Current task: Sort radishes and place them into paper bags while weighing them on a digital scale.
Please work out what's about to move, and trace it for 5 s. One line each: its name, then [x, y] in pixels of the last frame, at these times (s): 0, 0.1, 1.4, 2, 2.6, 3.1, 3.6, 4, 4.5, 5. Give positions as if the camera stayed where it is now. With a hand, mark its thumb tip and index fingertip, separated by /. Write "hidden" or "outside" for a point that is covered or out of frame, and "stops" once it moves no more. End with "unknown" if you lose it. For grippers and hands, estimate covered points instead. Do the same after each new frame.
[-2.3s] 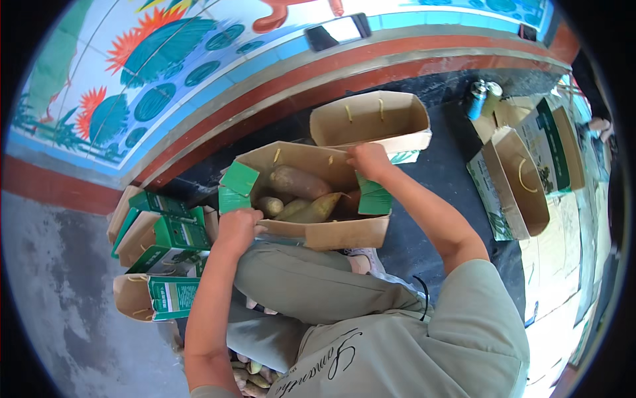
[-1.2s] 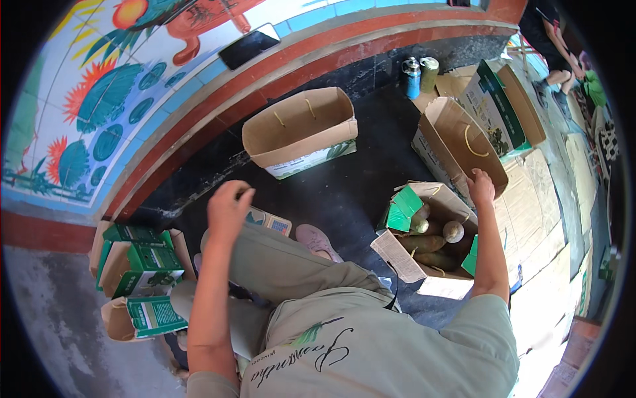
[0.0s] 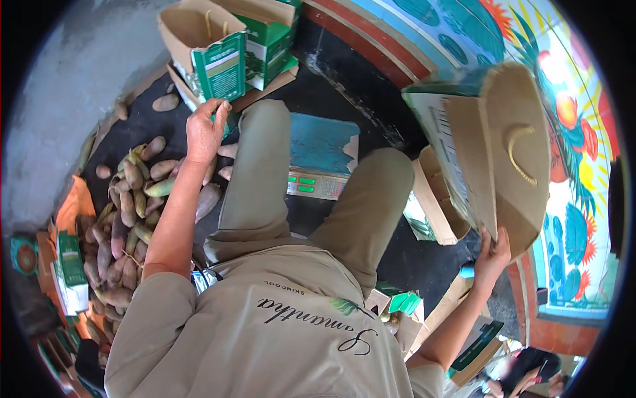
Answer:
open paper bag with yellow handles: [482, 154] [444, 111] [327, 125] [325, 123] [326, 124] [323, 126] [328, 126] [331, 126] [326, 127] [319, 124]
small green radish: hidden hidden hidden hidden hidden [161, 267] [161, 267] [161, 267] [165, 268] [162, 233]
left hand: [229, 104]/[228, 105] [212, 119]/[210, 119] unknown
right hand: [489, 231]/[493, 231] [474, 186]/[480, 182] [369, 153]/[369, 154] [372, 147]/[372, 147] [370, 156]/[370, 149] [370, 152]/[370, 141] [384, 139]/[385, 135] [393, 137]/[393, 134] [385, 139]/[386, 136] [369, 143]/[369, 142]

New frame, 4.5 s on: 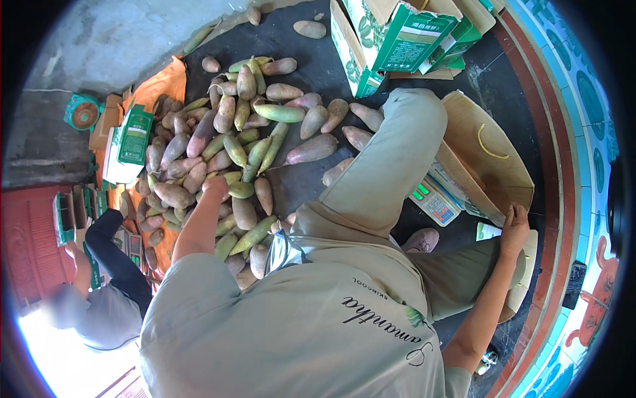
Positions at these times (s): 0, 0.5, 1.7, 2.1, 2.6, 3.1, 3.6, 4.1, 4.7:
small green radish: [238, 189] [258, 159] [495, 185] hidden hidden hidden hidden hidden hidden
left hand: [227, 191]/[224, 187] [246, 146]/[245, 156] [501, 186]/[494, 182] [497, 151]/[495, 146] [275, 133]/[274, 130] [248, 222]/[246, 219] [261, 252]/[256, 237] [263, 260]/[267, 247] [263, 269]/[265, 257]
right hand: [515, 207]/[516, 204] [503, 203]/[503, 201] [483, 204]/[488, 201] [481, 207]/[485, 202] [482, 206]/[487, 199] [490, 204]/[495, 195] stops

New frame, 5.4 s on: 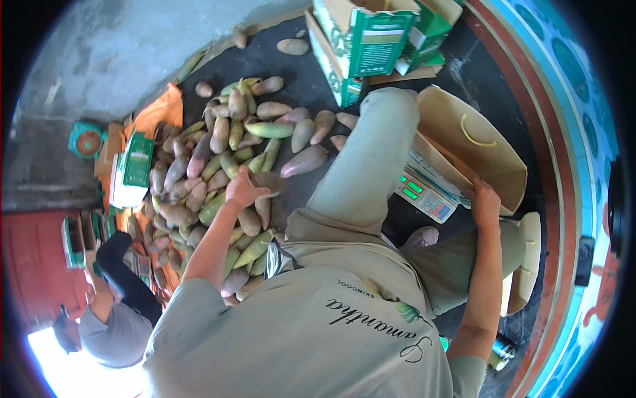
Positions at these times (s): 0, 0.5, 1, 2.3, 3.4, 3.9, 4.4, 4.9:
reddish-brown tapered radish: [264, 184] [338, 67] [460, 115] hidden hidden hidden [436, 135] [436, 135]
plump brown-green radish: [249, 221] [249, 221] [249, 221] [249, 221] [249, 221] [250, 217] [276, 151] [438, 82]
left hand: [268, 192]/[251, 174] [321, 80]/[295, 62] [444, 120]/[430, 89] [268, 158]/[264, 151] [264, 223]/[250, 230] [261, 218]/[254, 225] [265, 165]/[268, 163] [408, 80]/[402, 66]
right hand: [475, 192]/[478, 186] [478, 182]/[476, 177] [468, 184]/[466, 180] [474, 186]/[479, 180] [478, 190]/[486, 182] [476, 190]/[484, 180] [467, 188]/[474, 183] [462, 186]/[467, 181]

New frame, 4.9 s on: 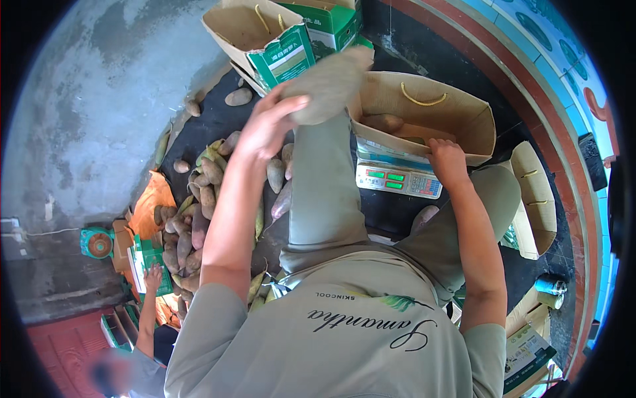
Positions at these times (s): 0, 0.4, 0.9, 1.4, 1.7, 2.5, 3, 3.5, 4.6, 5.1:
open paper bag with yellow handles: [419, 119] [421, 120] [422, 124] [422, 120] [429, 121] [431, 117] [431, 115] [434, 115] [420, 119] [421, 122]
plump brown-green radish: [326, 87] [411, 121] hidden hidden hidden hidden hidden hidden [412, 140] [412, 140]
pale brown oval radish: [284, 324] [284, 324] [284, 324] [284, 324] [284, 324] hidden hidden hidden [251, 157] [399, 112]
left hand: [309, 98]/[309, 83] [418, 123]/[401, 104] [375, 98]/[369, 80] [274, 226]/[270, 223] [291, 291]/[285, 280] [293, 290]/[291, 279] [302, 268]/[292, 254] [307, 269]/[292, 255] [251, 173]/[255, 177] [386, 119]/[373, 104]
right hand: [433, 157]/[436, 150] [432, 154]/[435, 150] [436, 155]/[439, 151] [439, 153]/[441, 145] [443, 152]/[446, 141] [444, 153]/[449, 139] [445, 155]/[450, 141] [446, 156]/[451, 142] [433, 160]/[437, 155] [432, 157]/[433, 155]

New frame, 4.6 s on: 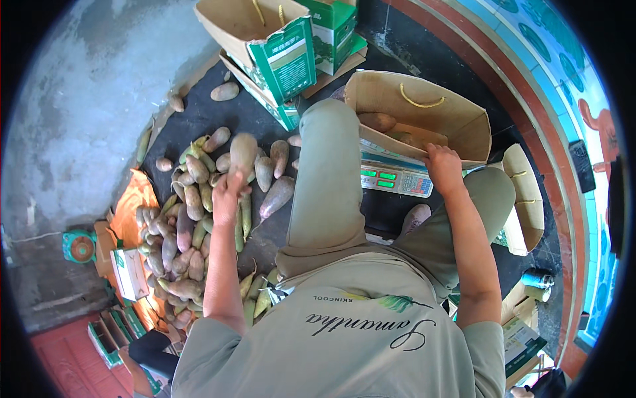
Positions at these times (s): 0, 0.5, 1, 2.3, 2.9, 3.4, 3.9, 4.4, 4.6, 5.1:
pale brown oval radish: [242, 156] [406, 114] hidden hidden hidden hidden [387, 134] [387, 134] [387, 134] hidden
long green radish: hidden hidden hidden [275, 285] [278, 285] [259, 248] [297, 96] [417, 127] [431, 125] [431, 125]
left hand: [242, 174]/[245, 177] [387, 119]/[373, 103] [356, 104]/[352, 77] [277, 304]/[265, 289] [288, 301]/[269, 298] [261, 256]/[260, 260] [285, 134]/[275, 107] [409, 125]/[415, 100] [395, 113]/[400, 89] [252, 220]/[248, 211]

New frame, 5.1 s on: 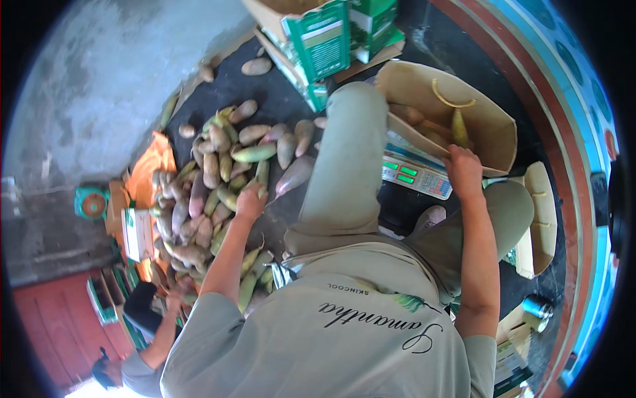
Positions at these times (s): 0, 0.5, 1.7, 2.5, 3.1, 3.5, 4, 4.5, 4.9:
open paper bag with yellow handles: [444, 119] [456, 120] [460, 120] [443, 120] [445, 123] [442, 117] [453, 117] [460, 120] [460, 120]
thick green radish: [246, 291] [246, 291] [243, 303] [272, 111] [438, 128] stops
left hand: [267, 194]/[264, 185] [281, 293]/[276, 281] [253, 297]/[245, 290] [270, 140]/[261, 109] [426, 100]/[440, 72] [268, 164]/[263, 152] [275, 284]/[266, 270] [298, 301]/[295, 287] [274, 303]/[273, 292]
right hand: [448, 163]/[453, 157] [457, 158]/[459, 148] [458, 158]/[462, 148] [446, 163]/[453, 157] [443, 165]/[448, 158] [445, 162]/[450, 154] [486, 151]/[489, 141] [524, 164]/[527, 168] [523, 167]/[527, 174]

